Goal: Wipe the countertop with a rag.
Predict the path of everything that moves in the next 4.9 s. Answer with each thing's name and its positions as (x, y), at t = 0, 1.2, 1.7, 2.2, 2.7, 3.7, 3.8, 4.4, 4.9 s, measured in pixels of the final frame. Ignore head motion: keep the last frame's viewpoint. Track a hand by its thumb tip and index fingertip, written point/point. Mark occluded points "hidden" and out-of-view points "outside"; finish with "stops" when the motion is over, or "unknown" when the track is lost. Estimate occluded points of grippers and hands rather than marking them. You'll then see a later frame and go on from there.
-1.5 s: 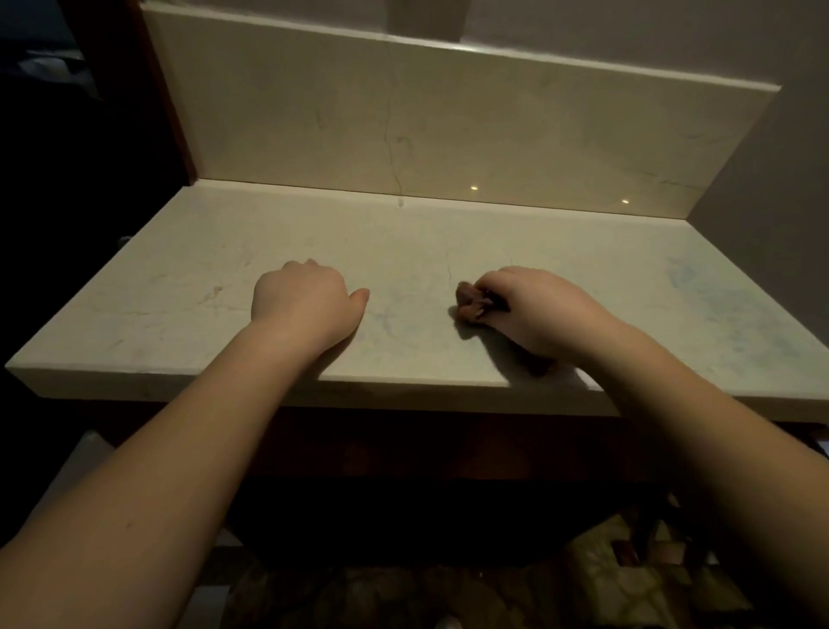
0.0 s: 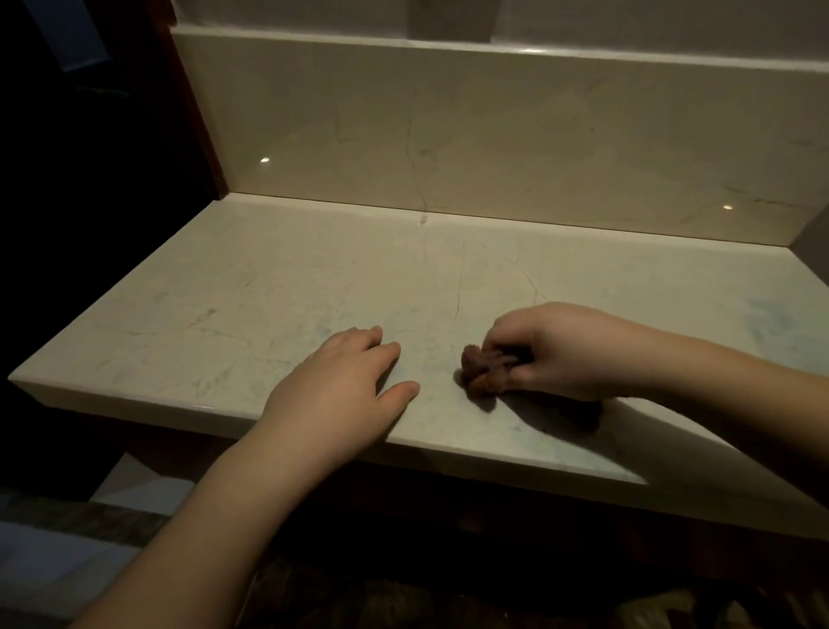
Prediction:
brown rag: (490, 368) (481, 348) (473, 262) (473, 211) (519, 221) (492, 327) (499, 333) (509, 387) (521, 371)
left hand: (419, 370)/(404, 322) (425, 369)/(403, 345) (424, 369)/(410, 328) (422, 373)/(408, 326) (422, 371)/(410, 324) (425, 372)/(409, 328) (424, 371)/(409, 328) (421, 374)/(402, 333) (421, 374)/(393, 354)
right hand: (484, 380)/(487, 374) (484, 350)/(485, 349) (476, 265)/(479, 267) (475, 216)/(475, 220) (524, 218)/(520, 221) (502, 327)/(501, 322) (505, 332)/(505, 326) (519, 396)/(530, 391) (524, 376)/(521, 375)

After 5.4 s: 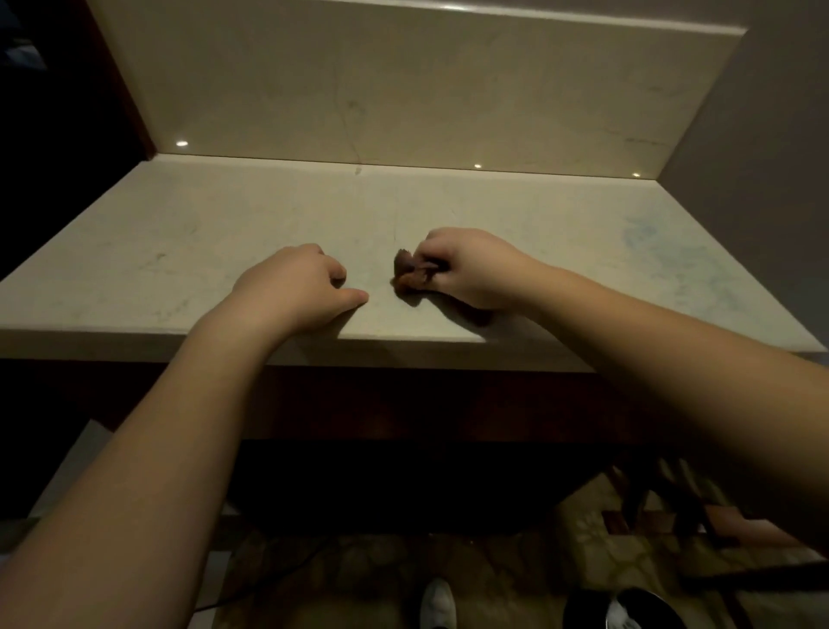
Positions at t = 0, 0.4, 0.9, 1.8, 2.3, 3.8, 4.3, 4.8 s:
brown rag: (414, 271) (420, 295) (488, 320) (459, 213) (463, 200) (475, 165) (481, 182) (507, 250)
left hand: (367, 287)/(339, 286) (367, 288)/(340, 293) (365, 287)/(338, 288) (407, 278)/(386, 259) (441, 266)/(418, 251) (444, 267)/(418, 255) (444, 268)/(416, 259) (445, 267)/(418, 249)
right hand: (415, 273)/(414, 269) (419, 294)/(420, 290) (491, 318)/(488, 316) (463, 216)/(471, 217) (465, 204)/(472, 204) (482, 168)/(477, 171) (485, 186)/(485, 188) (515, 249)/(510, 249)

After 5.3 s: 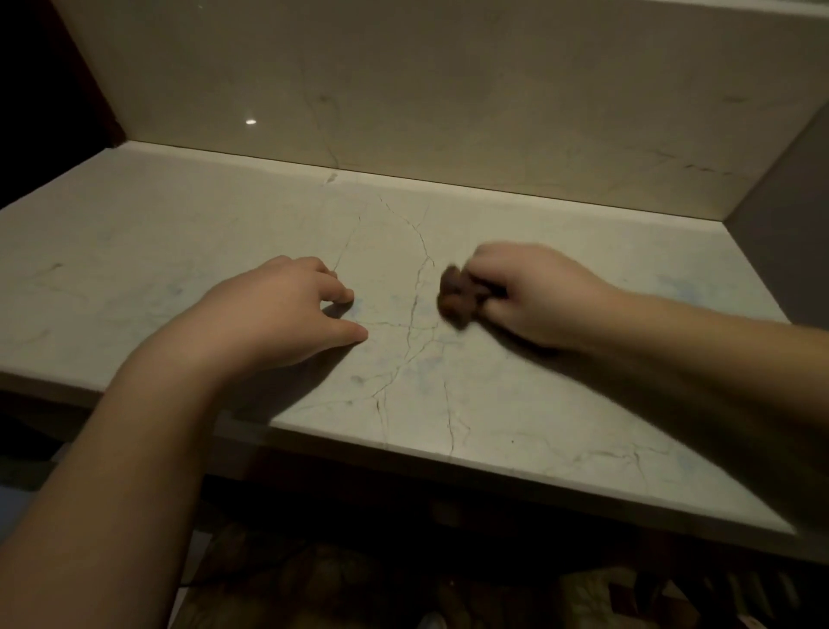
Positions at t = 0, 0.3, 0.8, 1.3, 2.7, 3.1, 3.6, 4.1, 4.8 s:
brown rag: (462, 294) (466, 316) (488, 417) (448, 353) (532, 278) (556, 361) (546, 256) (519, 194) (585, 199)
left hand: (369, 321)/(357, 283) (371, 324)/(356, 292) (366, 328)/(346, 308) (366, 329)/(350, 307) (476, 334)/(449, 298) (508, 342)/(477, 310) (511, 343)/(483, 306) (513, 344)/(480, 314) (513, 347)/(479, 315)
right hand: (474, 293)/(477, 296) (478, 313)/(476, 312) (498, 423)/(500, 422) (447, 357)/(456, 363) (534, 277)/(541, 277) (562, 360)/(568, 357) (549, 260)/(552, 261) (521, 199)/(519, 201) (599, 198)/(592, 197)

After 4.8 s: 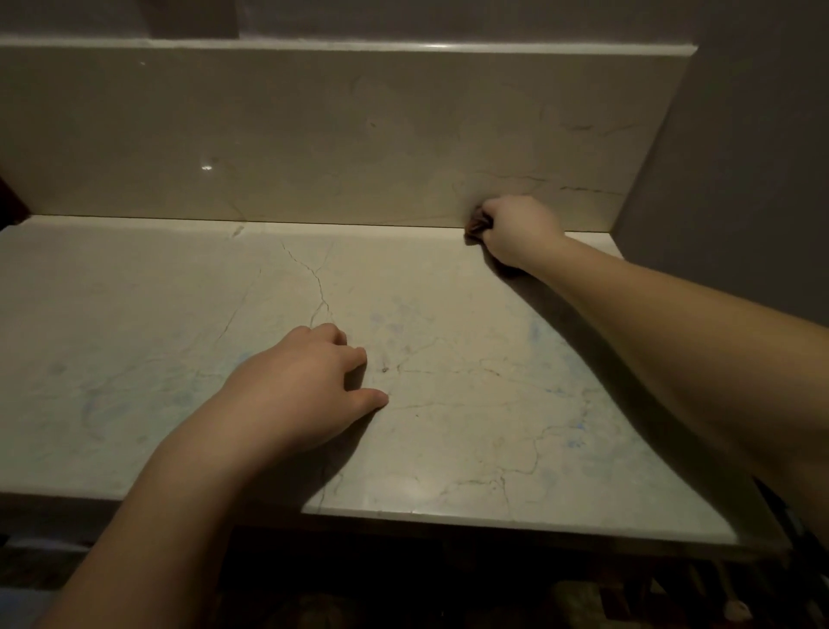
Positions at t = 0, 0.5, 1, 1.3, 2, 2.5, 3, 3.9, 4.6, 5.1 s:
brown rag: (479, 226) (479, 281) (480, 367) (467, 295) (443, 340) (485, 475) (486, 550) (629, 267) (569, 267) (564, 346)
left hand: (391, 385)/(369, 354) (391, 384)/(369, 351) (391, 386)/(366, 355) (392, 388)/(367, 359) (386, 390)/(361, 368) (384, 392)/(350, 390) (382, 394)/(352, 389) (456, 366)/(429, 344) (482, 371)/(465, 337) (477, 373)/(462, 331)
right hand: (490, 224)/(486, 223) (485, 283)/(489, 283) (491, 364)/(490, 364) (471, 297)/(470, 296) (448, 335)/(446, 334) (494, 478)/(492, 469) (505, 561)/(495, 544) (609, 249)/(608, 252) (573, 266)/(565, 265) (575, 345)/(549, 336)

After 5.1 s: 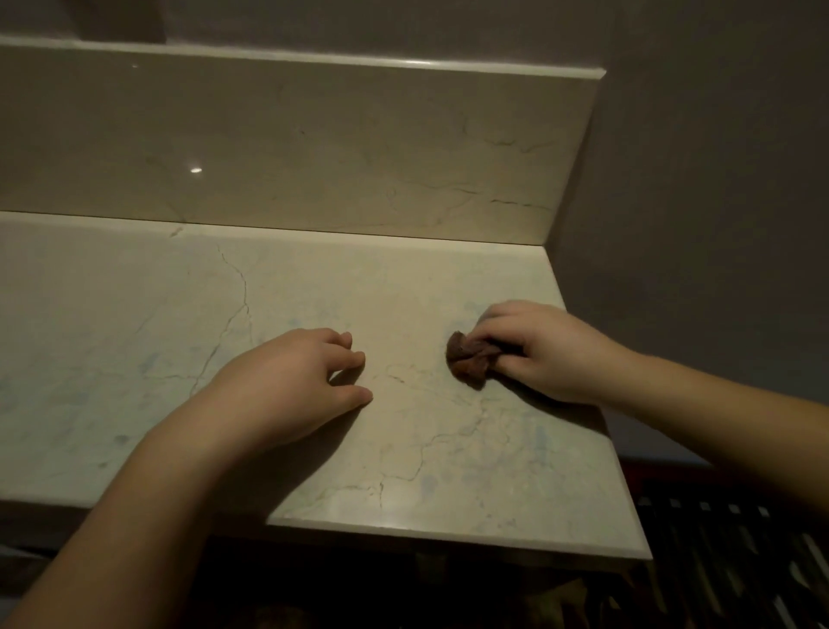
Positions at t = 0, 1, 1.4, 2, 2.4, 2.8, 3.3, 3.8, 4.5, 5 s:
brown rag: (474, 357) (450, 296) (495, 266) (452, 373) (416, 345) (408, 393) (577, 568) (552, 433) (511, 385) (532, 440)
left hand: (377, 380)/(376, 339) (378, 382)/(375, 342) (377, 383)/(374, 343) (375, 382)/(373, 343) (361, 368)/(369, 345) (356, 373)/(367, 360) (351, 371)/(363, 366) (352, 374)/(363, 364) (360, 374)/(366, 362) (407, 384)/(381, 378)
right hand: (484, 356)/(461, 346) (455, 296)/(446, 290) (502, 268)/(493, 263) (464, 370)/(441, 359) (425, 345)/(406, 336) (415, 391)/(400, 383) (590, 566)/(541, 558) (532, 417)/(519, 389) (509, 387)/(504, 381) (536, 442)/(519, 426)

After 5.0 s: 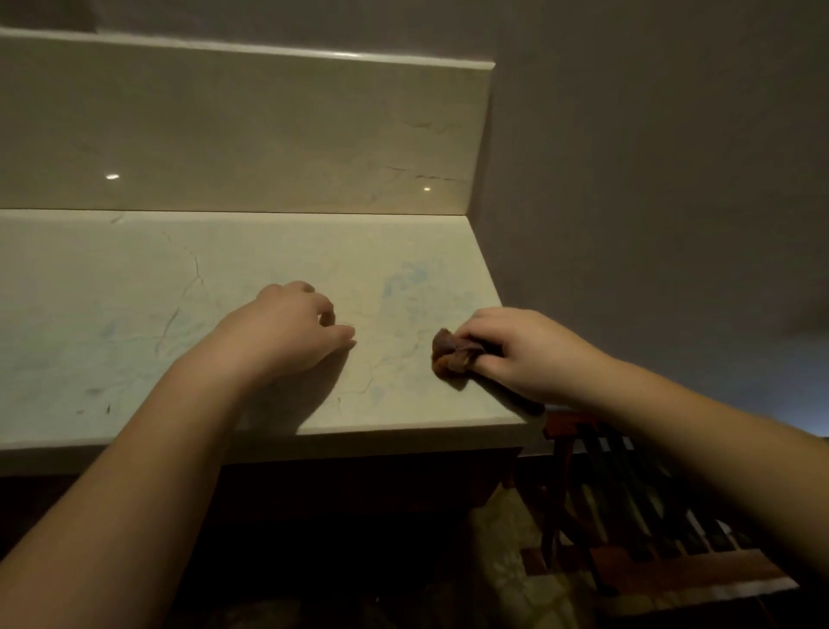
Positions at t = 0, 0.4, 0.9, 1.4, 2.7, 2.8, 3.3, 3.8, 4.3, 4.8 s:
brown rag: (457, 354) (428, 244) (469, 222) (447, 228) (558, 483) (603, 482) outside outside outside (696, 620)
left hand: (353, 324)/(331, 326) (430, 326)/(406, 315) (432, 323)/(410, 302) (431, 320)/(409, 307) (419, 330)/(407, 328) (428, 337)/(420, 331) outside/(573, 616) outside outside (672, 587)/(681, 584)
right hand: (459, 354)/(447, 346) (435, 246)/(430, 251) (472, 222)/(465, 221) (450, 226)/(450, 229) (573, 481)/(538, 460) (593, 482)/(577, 459) outside outside outside outside/(699, 622)

